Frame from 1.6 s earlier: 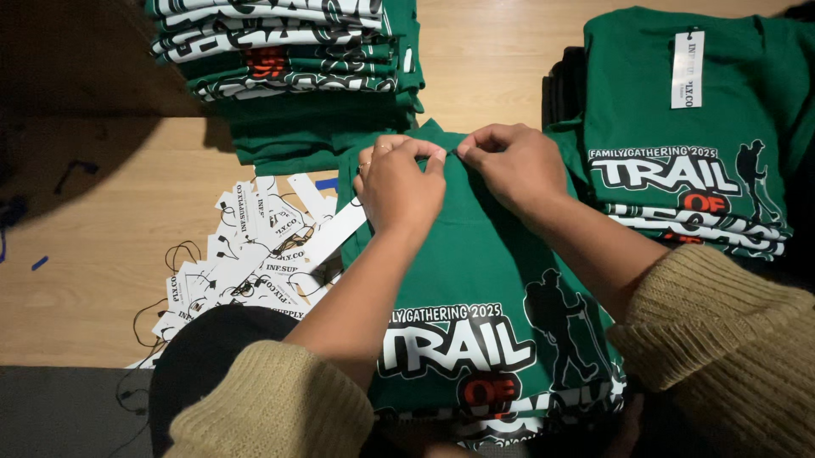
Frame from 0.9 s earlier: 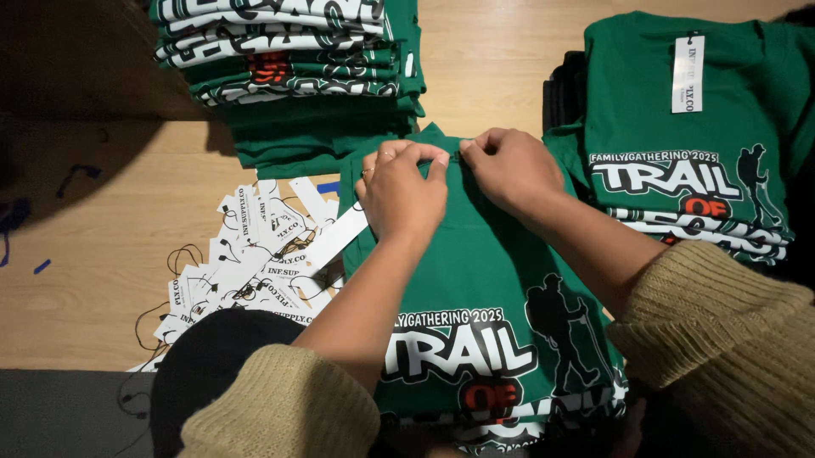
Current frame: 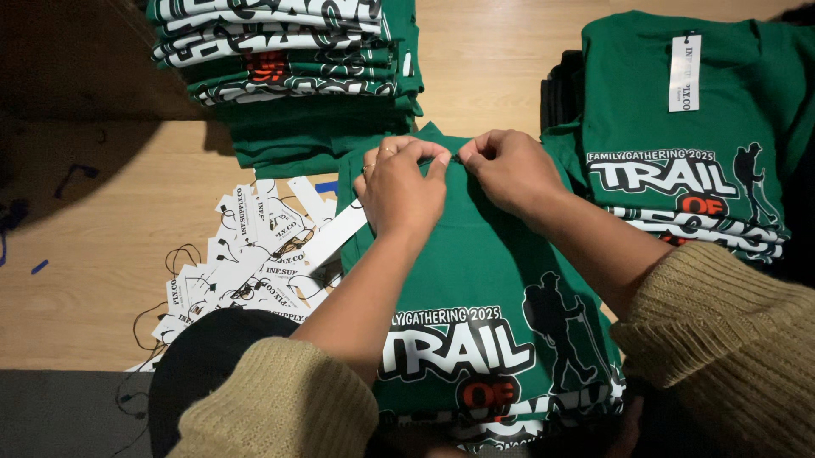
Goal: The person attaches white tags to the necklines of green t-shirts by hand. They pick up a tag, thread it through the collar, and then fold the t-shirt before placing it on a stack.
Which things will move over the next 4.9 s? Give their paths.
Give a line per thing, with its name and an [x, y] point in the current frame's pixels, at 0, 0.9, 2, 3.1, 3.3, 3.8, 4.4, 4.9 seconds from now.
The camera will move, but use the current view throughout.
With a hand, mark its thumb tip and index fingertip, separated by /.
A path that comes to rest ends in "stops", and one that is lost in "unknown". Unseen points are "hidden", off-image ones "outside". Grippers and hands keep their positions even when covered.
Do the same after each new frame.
white hang tag with string: [337, 233] [338, 225] [341, 219] [428, 177] [481, 187] [479, 199] [448, 170] [449, 174]
left hand: [442, 161]/[442, 157] [450, 159]/[452, 156] [444, 166]/[440, 157] [429, 170]/[415, 160] [463, 194]/[456, 186] [507, 244]/[461, 177] [434, 197]/[451, 173] [438, 199]/[450, 176]
right hand: [466, 157]/[464, 162] [470, 164]/[472, 154] [505, 145]/[506, 142] [544, 155]/[543, 153] [541, 167]/[537, 164] [513, 222]/[502, 204] [489, 170]/[492, 164] [458, 222]/[487, 200]

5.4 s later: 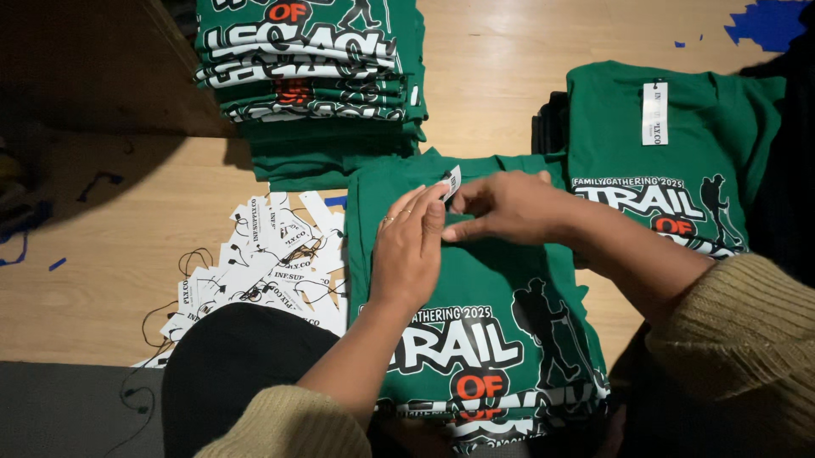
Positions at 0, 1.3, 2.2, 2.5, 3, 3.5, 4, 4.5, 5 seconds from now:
green printed t-shirt: [474, 285] [474, 285] [474, 285] [474, 285] [474, 285] [474, 285] [472, 280] [473, 290] [501, 267]
white hang tag with string: [450, 187] [448, 187] [453, 189] [453, 191] [458, 200] [687, 109] stops
left hand: [439, 205]/[449, 188] [434, 205]/[448, 188] [424, 201]/[447, 192] [427, 201]/[448, 191] [460, 215]/[448, 196] [475, 242]/[427, 178] [388, 250]/[363, 261] [383, 250]/[367, 258] [420, 212]/[417, 160]
right hand: [442, 237]/[460, 222] [455, 234]/[457, 187] [438, 242]/[458, 240] [442, 237]/[450, 238] [464, 247]/[488, 216] [498, 206]/[509, 167] [538, 263]/[572, 268] [546, 270]/[560, 280] [576, 230]/[560, 168]

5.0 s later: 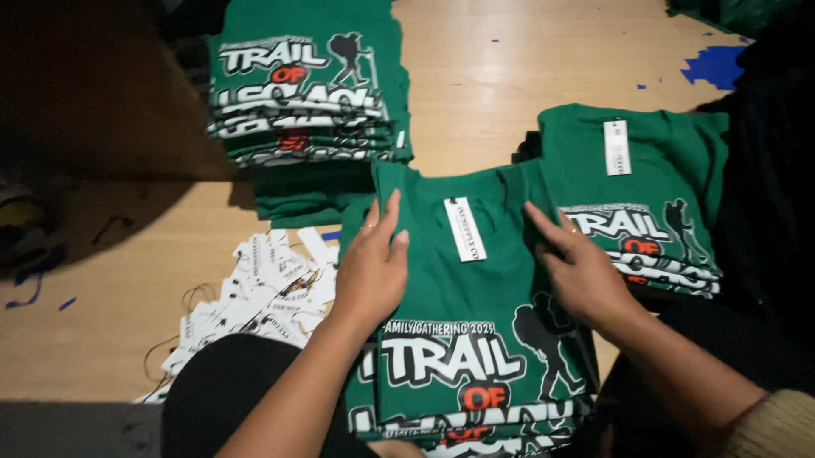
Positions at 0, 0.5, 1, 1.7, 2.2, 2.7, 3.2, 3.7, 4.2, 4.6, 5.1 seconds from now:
green printed t-shirt: [476, 290] [618, 204] [637, 189] stops
green printed t-shirt: hidden [448, 322] [448, 322] [448, 322] [448, 322] [448, 322] [468, 323] [483, 373] stops
left hand: [400, 242]/[396, 196] [549, 163]/[547, 123] [594, 170]/[575, 125] [556, 178]/[547, 138] [451, 271]/[439, 232] [401, 263]/[355, 251] [390, 253]/[349, 278] [458, 280]/[448, 222] [471, 301]/[468, 269] [449, 298]/[458, 278] [449, 299]/[458, 279]
right hand: [543, 254]/[524, 200] [697, 183]/[684, 132] [715, 179]/[706, 128] [650, 195]/[687, 184] [451, 282]/[450, 242] [494, 263]/[523, 236] [487, 262]/[526, 273] [518, 305]/[524, 247] [485, 314]/[470, 275] [475, 305]/[460, 268] [456, 292]/[457, 265]

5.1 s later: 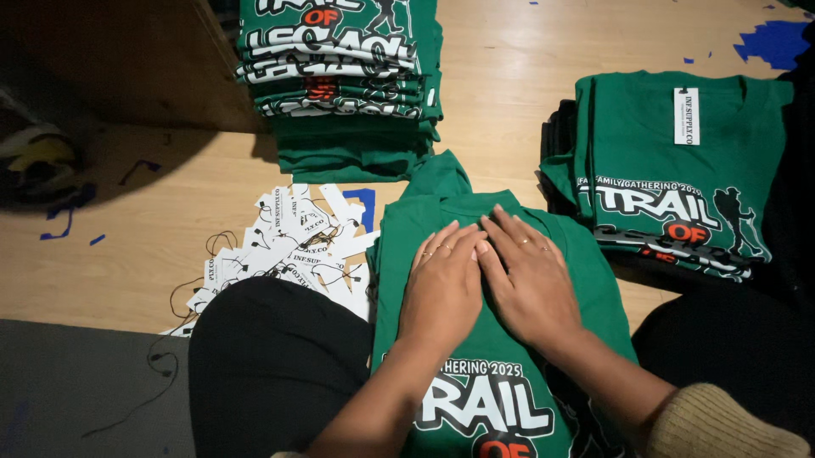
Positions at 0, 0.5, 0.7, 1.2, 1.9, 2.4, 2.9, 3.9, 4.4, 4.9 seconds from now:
left hand: [473, 255]/[484, 236] [472, 255]/[482, 235] [472, 256]/[482, 236] [403, 233]/[405, 215] [349, 265]/[349, 265] [271, 206]/[266, 205] [340, 259]/[348, 262] [299, 218]/[297, 226] [300, 219]/[303, 226] [307, 221]/[296, 225]

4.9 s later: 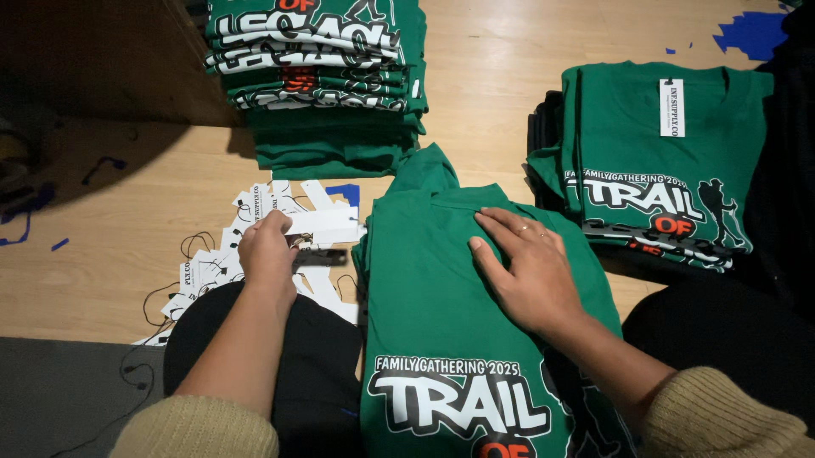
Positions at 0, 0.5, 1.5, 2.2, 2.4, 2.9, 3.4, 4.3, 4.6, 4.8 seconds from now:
white hang tag with string: [318, 221] [318, 218] [378, 211] [369, 291] [380, 287] [365, 293] stops
left hand: [289, 223]/[279, 227] [303, 214]/[290, 210] [351, 208]/[344, 202] [503, 209]/[496, 196] [525, 207]/[508, 215] [475, 207]/[475, 201] [459, 210]/[457, 208] [448, 206]/[443, 211] stops
right hand: [473, 242]/[474, 220] [472, 240]/[473, 220] [484, 219]/[477, 212] [505, 200]/[503, 228] [512, 209]/[512, 234] [496, 194]/[504, 224] [482, 220]/[489, 207] [481, 223]/[484, 215] stops

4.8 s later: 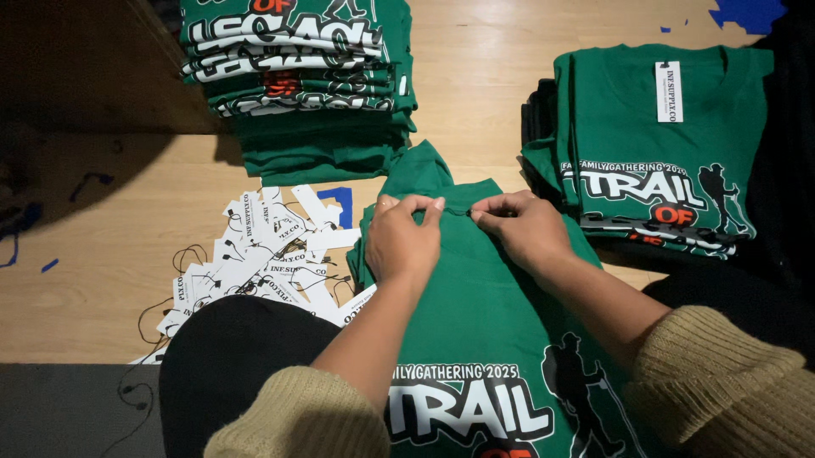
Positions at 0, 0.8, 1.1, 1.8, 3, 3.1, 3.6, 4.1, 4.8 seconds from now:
white hang tag with string: [358, 304] [366, 302] [367, 301] [366, 290] [367, 289] [367, 288] [366, 287] [367, 289] [366, 295]
left hand: [441, 205]/[436, 212] [454, 214]/[451, 217] [455, 211]/[454, 215] [462, 205]/[448, 210] [465, 212]/[460, 221] [462, 213]/[462, 219] stops

